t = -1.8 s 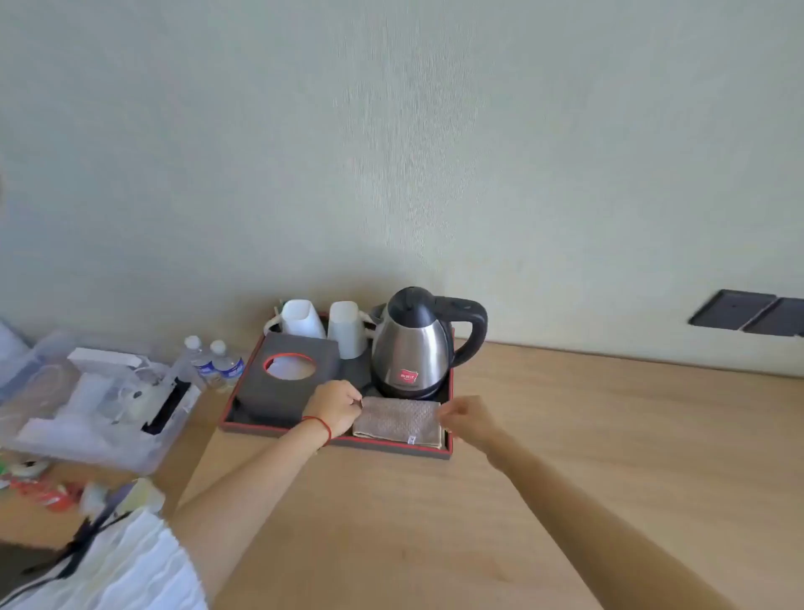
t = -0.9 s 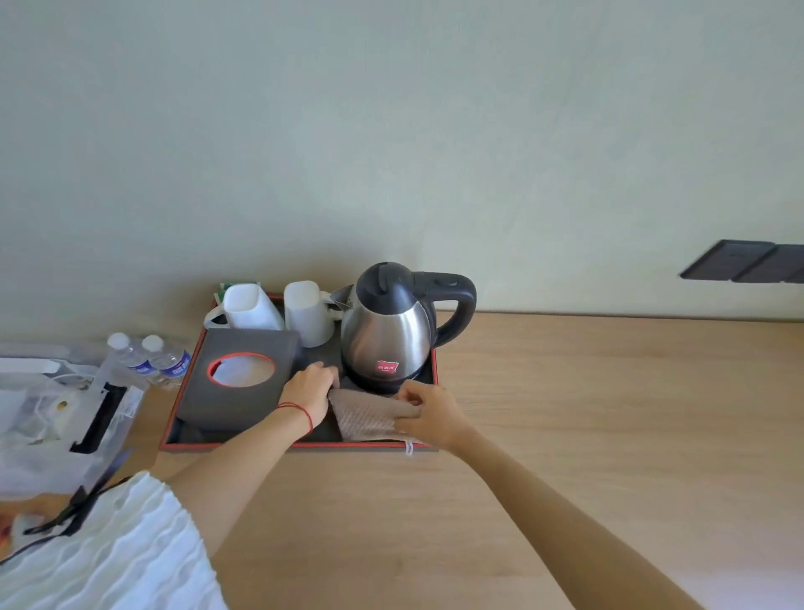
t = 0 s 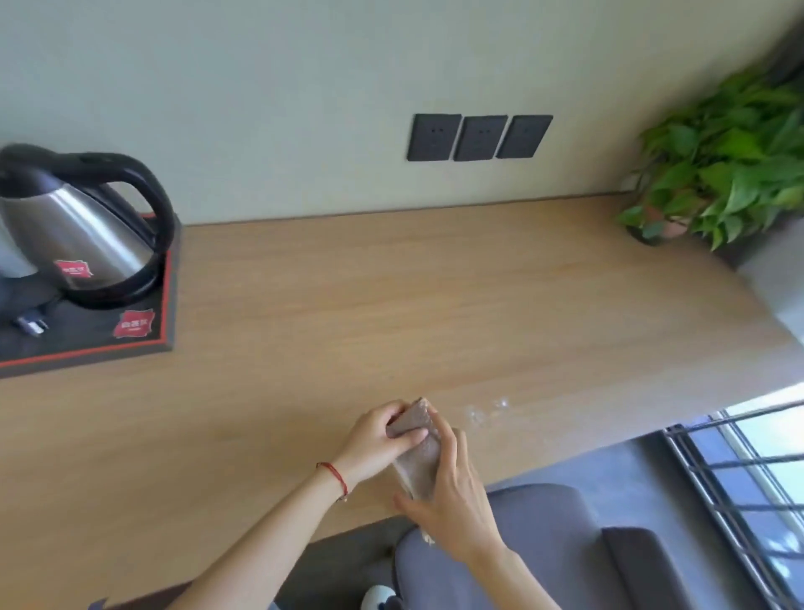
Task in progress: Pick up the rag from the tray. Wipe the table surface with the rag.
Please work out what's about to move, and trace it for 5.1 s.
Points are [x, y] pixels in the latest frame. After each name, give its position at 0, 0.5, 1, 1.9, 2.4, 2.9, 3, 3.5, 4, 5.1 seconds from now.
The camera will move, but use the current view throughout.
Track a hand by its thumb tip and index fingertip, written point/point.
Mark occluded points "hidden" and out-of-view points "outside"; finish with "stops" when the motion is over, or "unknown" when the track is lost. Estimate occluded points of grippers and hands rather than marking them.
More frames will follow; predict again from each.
beige folded rag: [418, 453] [470, 448] [572, 397] [471, 379] [548, 394] [536, 403] [565, 382] [504, 410] [517, 421] [534, 438]
left hand: [428, 432]/[427, 425] [440, 417]/[445, 399] [443, 425]/[445, 399] [410, 432]/[416, 397] [409, 428]/[416, 394] [406, 435]/[416, 399] [407, 433]/[416, 397] [396, 440]/[391, 403] stops
right hand: [394, 489]/[423, 409] [468, 482]/[473, 446] [574, 416]/[576, 400] [470, 400]/[457, 372] [539, 403]/[533, 394] [553, 425]/[531, 406] [565, 394]/[554, 378] [512, 430]/[496, 411] [531, 437]/[510, 425] [542, 460]/[526, 434]

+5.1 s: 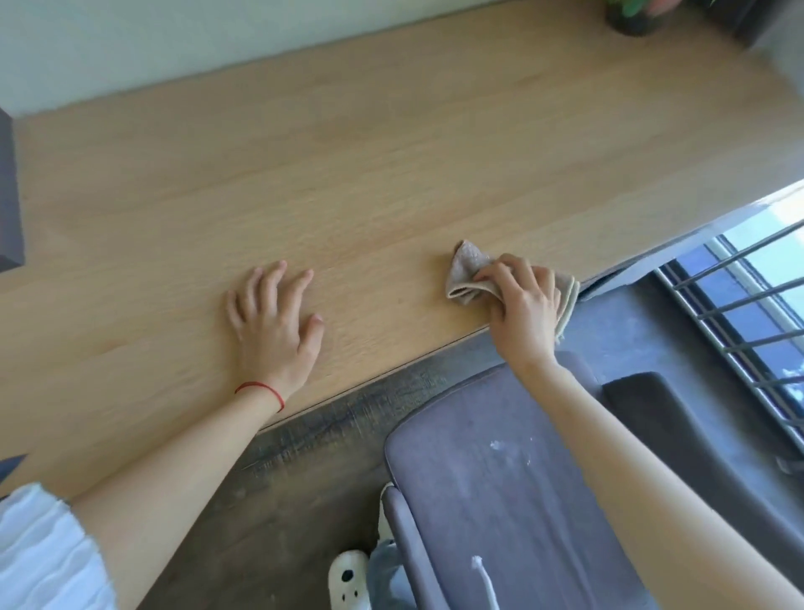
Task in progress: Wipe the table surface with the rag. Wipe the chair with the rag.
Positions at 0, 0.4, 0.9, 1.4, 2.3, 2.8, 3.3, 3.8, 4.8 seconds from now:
beige folded rag: [492, 282] [553, 372] [546, 502] [519, 445] [503, 459] [520, 480] [528, 491] [496, 480] [470, 497]
left hand: [316, 317]/[308, 278] [348, 431]/[372, 402] [422, 511]/[416, 485] [413, 518]/[421, 505] [415, 517]/[426, 513] [414, 519]/[427, 520] [415, 520]/[429, 521] [415, 519]/[429, 520] [413, 517]/[425, 514]
right hand: [504, 305]/[483, 280] [559, 350]/[559, 322] [555, 478]/[548, 465] [527, 462]/[515, 438] [513, 470]/[490, 452] [531, 482]/[519, 465] [534, 497]/[521, 479] [503, 483]/[490, 466] [477, 506]/[466, 489]

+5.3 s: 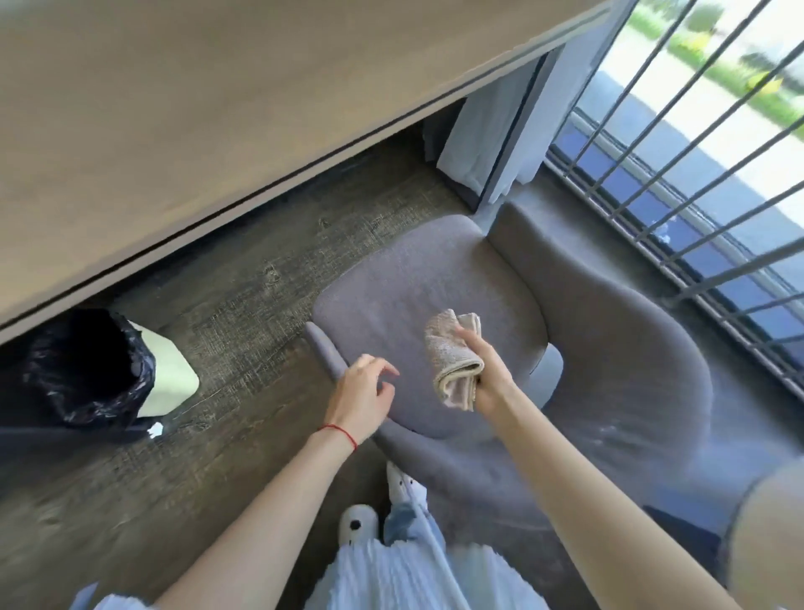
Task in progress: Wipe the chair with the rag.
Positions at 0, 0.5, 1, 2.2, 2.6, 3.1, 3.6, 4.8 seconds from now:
beige folded rag: [454, 358] [691, 494] [648, 393] [615, 423] [636, 422] [582, 447] [645, 414] [624, 415]
left hand: [384, 384]/[397, 375] [598, 571]/[586, 506] [598, 528]/[590, 500] [595, 529]/[586, 500] [597, 530]/[588, 501] [600, 532]/[591, 501] [603, 533]/[592, 502] [595, 516]/[595, 494]
right hand: [451, 333]/[442, 339] [681, 473]/[681, 454] [637, 399]/[611, 400] [623, 424]/[595, 436] [638, 419]/[629, 433] [590, 442]/[577, 457] [644, 416]/[638, 419] [626, 410]/[618, 416]

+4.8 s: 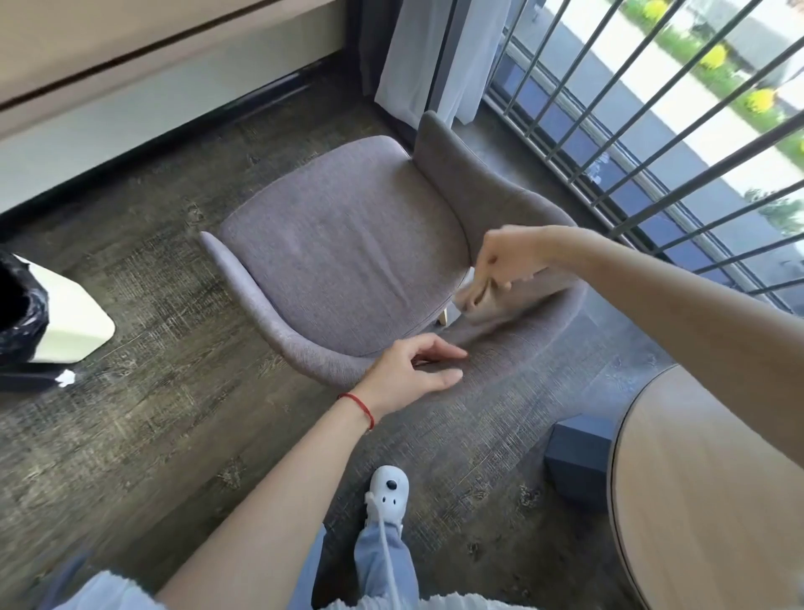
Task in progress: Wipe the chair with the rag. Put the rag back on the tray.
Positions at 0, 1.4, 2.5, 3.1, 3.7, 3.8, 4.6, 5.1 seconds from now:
beige folded rag: [502, 289] hidden outside outside outside outside outside outside

